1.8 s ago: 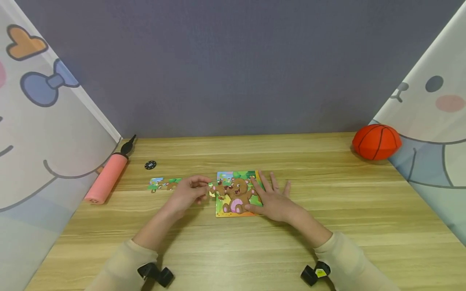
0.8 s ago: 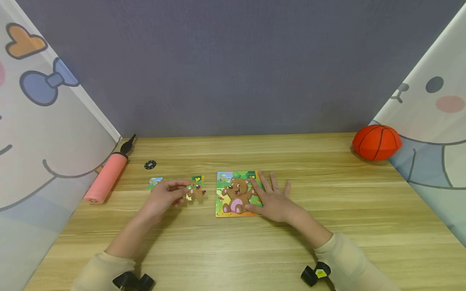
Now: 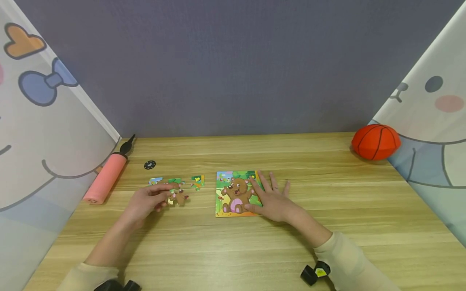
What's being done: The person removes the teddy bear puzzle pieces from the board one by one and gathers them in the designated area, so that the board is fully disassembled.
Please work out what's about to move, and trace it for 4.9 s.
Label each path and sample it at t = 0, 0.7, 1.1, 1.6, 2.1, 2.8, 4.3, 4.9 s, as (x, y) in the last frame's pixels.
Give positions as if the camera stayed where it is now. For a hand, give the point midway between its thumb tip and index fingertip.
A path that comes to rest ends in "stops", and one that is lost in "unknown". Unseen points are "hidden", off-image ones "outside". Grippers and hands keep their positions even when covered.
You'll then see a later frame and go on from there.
puzzle piece with bear paw and cheek: (176, 197) (160, 201) (153, 202) stops
left hand: (169, 194) (149, 196) (143, 198) (138, 198) (137, 195) (169, 188) (228, 192) (231, 192)

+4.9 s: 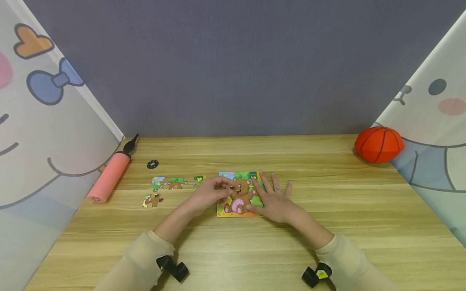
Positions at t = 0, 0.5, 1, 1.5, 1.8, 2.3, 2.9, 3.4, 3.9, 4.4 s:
brown puzzle piece with bear chest: (241, 192) (241, 192) (242, 193) (242, 192) (243, 191) (243, 191) (240, 189) (232, 190) (226, 190) (216, 192)
left hand: (233, 192) (237, 192) (240, 193) (240, 191) (240, 188) (238, 188) (235, 187) (226, 187) (220, 188) (211, 189)

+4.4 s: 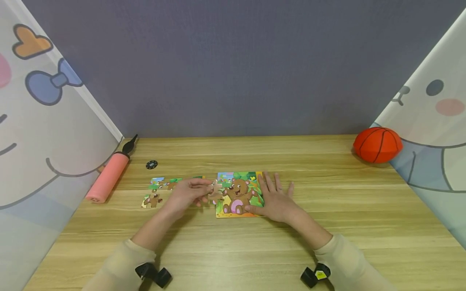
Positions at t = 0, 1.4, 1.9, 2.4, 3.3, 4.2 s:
brown puzzle piece with bear chest: (216, 192) (180, 197) (172, 201) (172, 202) hidden (173, 200)
left hand: (210, 189) (173, 195) (164, 197) (164, 198) (190, 195) (227, 197)

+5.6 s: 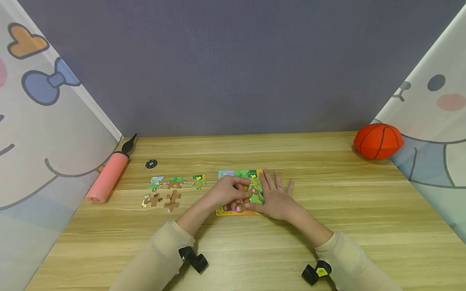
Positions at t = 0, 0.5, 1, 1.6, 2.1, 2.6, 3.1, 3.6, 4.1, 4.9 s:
green puzzle piece with bear paw: (256, 192) (256, 192) (255, 191) (254, 187) (239, 185) (228, 186) (215, 189) (203, 192) (197, 196) (200, 197)
left hand: (252, 191) (250, 190) (249, 189) (247, 186) (232, 184) (220, 186) (205, 190) (193, 193) (188, 195) (195, 196)

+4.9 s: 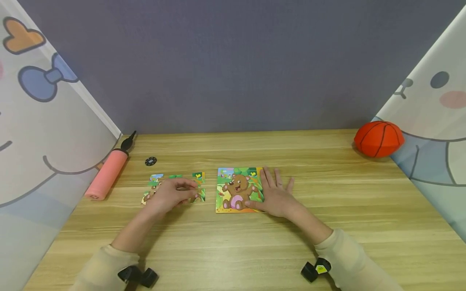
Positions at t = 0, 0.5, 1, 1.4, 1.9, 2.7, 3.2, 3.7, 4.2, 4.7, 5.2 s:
yellow corner puzzle piece with bear foot: (224, 204) (224, 204) (224, 204) (224, 204) (224, 204) (225, 202) (225, 202) (224, 199) (218, 200) (207, 202) (197, 205)
left hand: (194, 194) (210, 196) (223, 198) (226, 201) (226, 202) (226, 200) (225, 199) (223, 195) (214, 194) (203, 196) (192, 199)

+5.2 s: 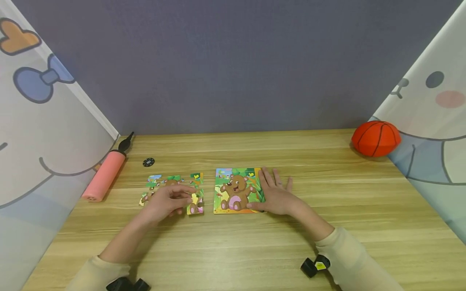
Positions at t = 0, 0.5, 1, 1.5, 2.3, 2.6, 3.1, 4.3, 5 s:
yellow corner puzzle piece with bear foot: (195, 205) (183, 208) (171, 212) (156, 216) (139, 222) stops
left hand: (190, 200) (178, 203) (166, 205) (150, 211) (135, 215) (134, 213) (151, 206) (213, 203) (232, 204)

